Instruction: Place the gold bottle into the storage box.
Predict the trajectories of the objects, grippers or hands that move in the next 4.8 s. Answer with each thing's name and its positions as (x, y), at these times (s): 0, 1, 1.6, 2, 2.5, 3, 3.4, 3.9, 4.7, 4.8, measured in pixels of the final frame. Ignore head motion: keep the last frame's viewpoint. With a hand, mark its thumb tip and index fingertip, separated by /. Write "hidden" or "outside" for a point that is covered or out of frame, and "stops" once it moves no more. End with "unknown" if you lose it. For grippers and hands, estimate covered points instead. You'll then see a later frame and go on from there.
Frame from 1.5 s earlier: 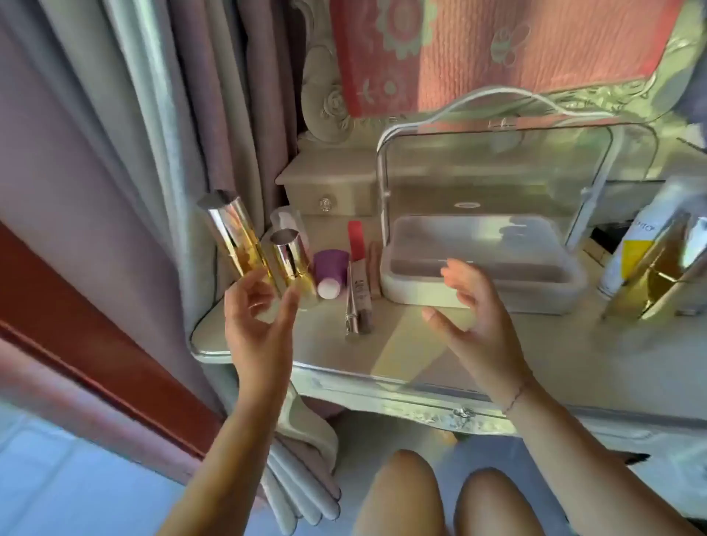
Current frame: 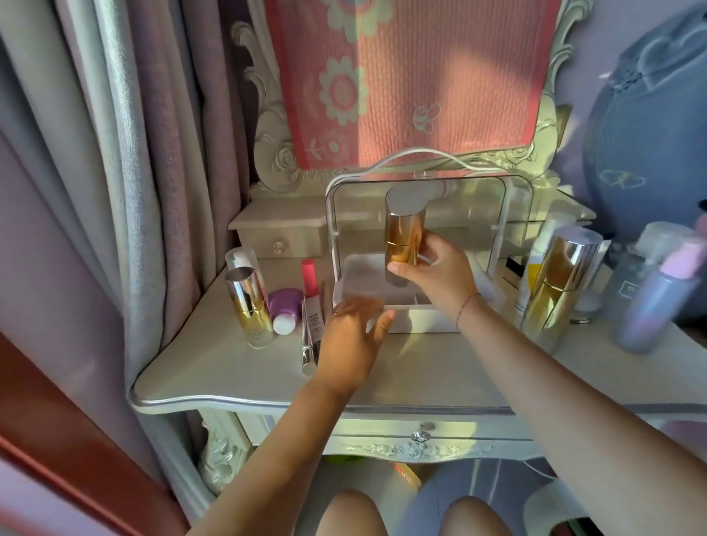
tall gold bottle: (403, 234) (358, 230) stops
tall gold bottle: (559, 287) (559, 287) (559, 287) (559, 287) (517, 265) (400, 234) (385, 235) stops
short gold bottle: (250, 306) (250, 306) (250, 306) (250, 306) (250, 306) (250, 306) (250, 306) (250, 306) (327, 284) (360, 281)
left hand: (391, 310)/(385, 310) (383, 310)/(385, 302) (384, 314)/(388, 312) (389, 316)/(390, 315) (387, 316)/(387, 312) (386, 313)/(385, 306) (385, 312)/(385, 304) (296, 305)/(285, 295) (341, 312)/(322, 286) (370, 311)/(354, 281)
right hand: (387, 265)/(397, 243) (340, 251)/(359, 251) (394, 271)/(411, 251) (529, 320)/(578, 304) (482, 310)/(509, 290) (385, 265)/(396, 258) (377, 265)/(385, 253) (391, 295)/(397, 275) (348, 317)/(351, 287) (349, 304)/(349, 290)

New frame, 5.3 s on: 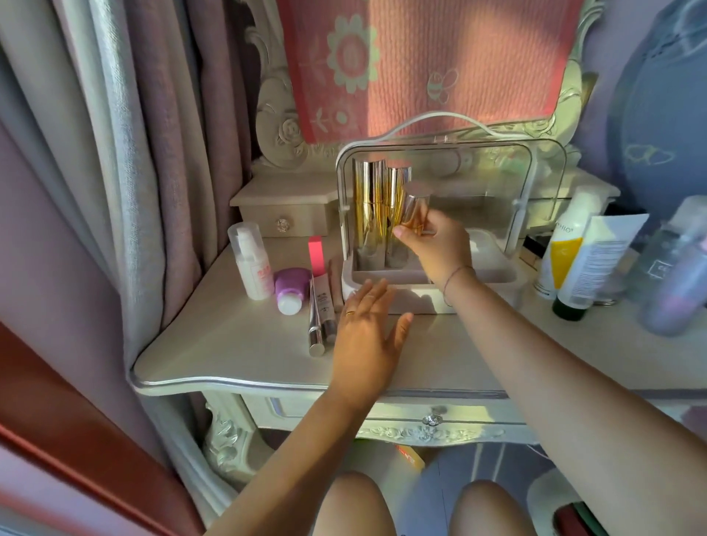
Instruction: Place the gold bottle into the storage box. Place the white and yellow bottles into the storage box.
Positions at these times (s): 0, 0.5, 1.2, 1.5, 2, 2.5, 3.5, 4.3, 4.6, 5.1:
short gold bottle: (411, 227) (397, 236) stops
white tube with dark green cap: (595, 265) (595, 265) (595, 265) (601, 262) (507, 239) (422, 220) stops
white and yellow spray bottle: (566, 243) (566, 243) (566, 243) (566, 243) (566, 243) (566, 243) (569, 242) (459, 211) (445, 217) (445, 215)
right hand: (394, 225)/(403, 225) (381, 243)/(401, 241) (570, 278)/(627, 266) (566, 281)/(591, 273) (478, 262)/(495, 235) (417, 244)/(421, 226) (546, 246)/(580, 229) (447, 226)/(460, 215) (435, 229)/(448, 223) (508, 246)/(525, 227)

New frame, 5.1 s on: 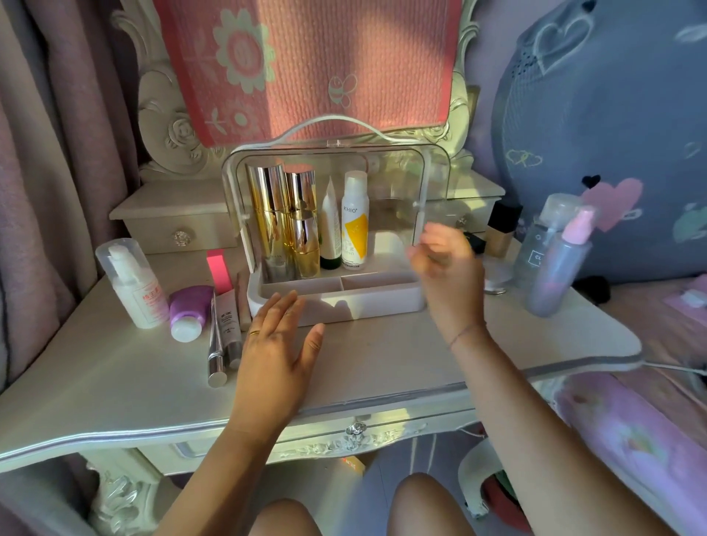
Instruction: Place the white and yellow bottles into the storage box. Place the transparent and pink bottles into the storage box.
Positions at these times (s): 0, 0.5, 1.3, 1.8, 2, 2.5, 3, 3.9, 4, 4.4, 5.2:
frosted bottle with pink cap: (561, 263) (558, 260) (458, 250) (458, 250) (458, 250) (458, 250) (458, 250) (458, 250) (458, 250) (458, 241) (322, 226)
wide transparent bottle: (542, 243) (542, 243) (542, 243) (583, 239) (483, 255) (384, 211) (384, 223) stops
right hand: (409, 248)/(423, 228) (525, 290)/(541, 288) (540, 257)/(583, 245) (542, 247)/(585, 238) (441, 290)/(488, 239) (365, 226)/(400, 209) (387, 246)/(417, 212) (406, 247)/(413, 231) (439, 255)/(466, 239) (429, 253)/(458, 244) (326, 258)/(334, 246)

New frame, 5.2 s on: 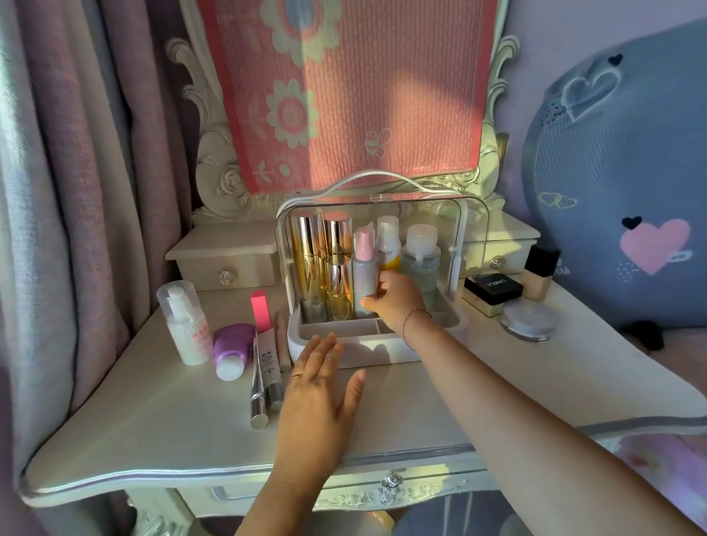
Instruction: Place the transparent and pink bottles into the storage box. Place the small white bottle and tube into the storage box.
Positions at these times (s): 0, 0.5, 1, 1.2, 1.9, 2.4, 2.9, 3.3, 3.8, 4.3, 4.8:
frosted bottle with pink cap: (365, 274) (343, 287) stops
small white pump bottle: (187, 323) (187, 323) (186, 320) (187, 290) (312, 308) stops
small silver tube: (257, 391) (257, 391) (257, 391) (257, 391) (257, 391) (246, 368) (231, 365) (334, 315) (317, 244) (303, 265) (304, 253)
left hand: (361, 369)/(342, 337) (267, 335)/(263, 315) (202, 338)/(191, 328) (213, 308)/(199, 293) (327, 328)/(304, 313) (254, 371)/(223, 359) (219, 391)/(225, 389) (305, 363)/(306, 348) (324, 343)/(298, 315) (279, 377)/(262, 350) (251, 385)/(250, 371)
right hand: (362, 300)/(370, 287) (374, 347)/(380, 327) (375, 349)/(379, 335) (375, 349)/(379, 334) (380, 349)/(380, 334) (380, 348)/(380, 331) (377, 346)/(373, 331) (339, 295)/(338, 315) (331, 233)/(329, 247) (317, 251)/(320, 261) (312, 247)/(319, 260)

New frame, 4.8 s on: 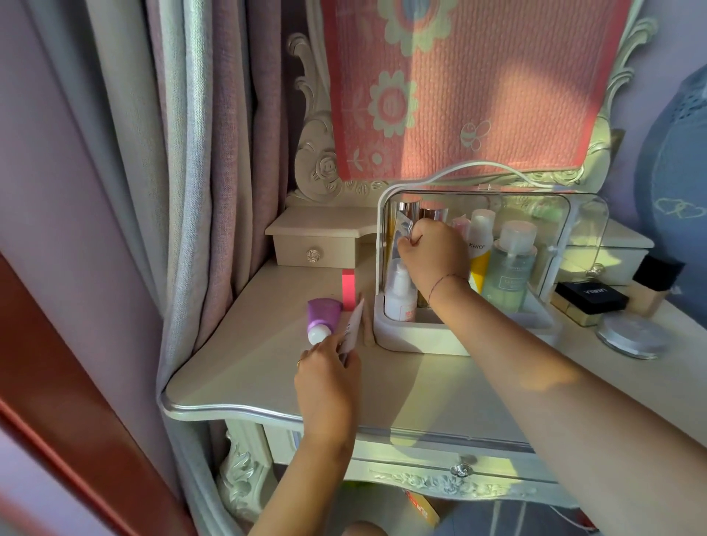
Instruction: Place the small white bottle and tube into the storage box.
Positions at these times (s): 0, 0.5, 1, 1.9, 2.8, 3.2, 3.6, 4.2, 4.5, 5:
small silver tube: (400, 238) (394, 256) stops
small white tube: (351, 330) (354, 314) (392, 279) (438, 236) (411, 251) stops
slim beige cosmetic stick: (368, 322) (368, 322) (368, 322) (368, 322) (366, 310) (358, 343) (401, 343) (460, 278) (448, 280) (450, 268)
left hand: (342, 353)/(340, 341) (345, 337)/(344, 320) (393, 320)/(378, 300) (416, 343)/(392, 308) (377, 338)/(366, 296) (341, 367)/(354, 358) (376, 390)/(377, 373) (408, 362)/(381, 317) (409, 363)/(381, 316) (394, 357)/(385, 321)
right hand: (408, 233)/(412, 246) (399, 237)/(409, 266) (400, 293)/(393, 298) (421, 250)/(428, 246) (438, 299)/(428, 290) (421, 344)/(412, 337) (388, 342)/(377, 341) (455, 272)/(465, 265) (437, 283)/(457, 281) (449, 286)/(466, 282)

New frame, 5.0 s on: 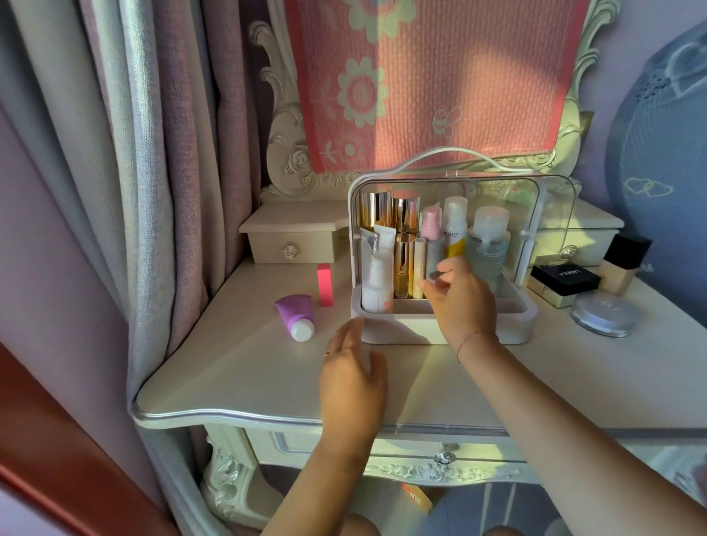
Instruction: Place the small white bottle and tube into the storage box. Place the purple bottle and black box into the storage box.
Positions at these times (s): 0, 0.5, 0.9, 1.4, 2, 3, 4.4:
purple tube with white cap: (296, 315) (298, 309) (377, 328) (439, 268) (422, 281) stops
foundation bottle with black cap: (622, 264) (622, 264) (622, 264) (622, 264) (622, 264) (685, 230) (456, 267)
left hand: (370, 350)/(360, 314) (298, 317)/(277, 319) (377, 362)/(352, 332) (390, 333)/(358, 298) (384, 343)/(361, 299) (480, 373)/(463, 315) (476, 374)/(460, 317)
right hand: (424, 276)/(440, 270) (441, 335)/(445, 328) (370, 357)/(374, 352) (427, 286)/(434, 272) (449, 290)/(455, 280) (669, 242)/(677, 228) (594, 289)/(616, 283)

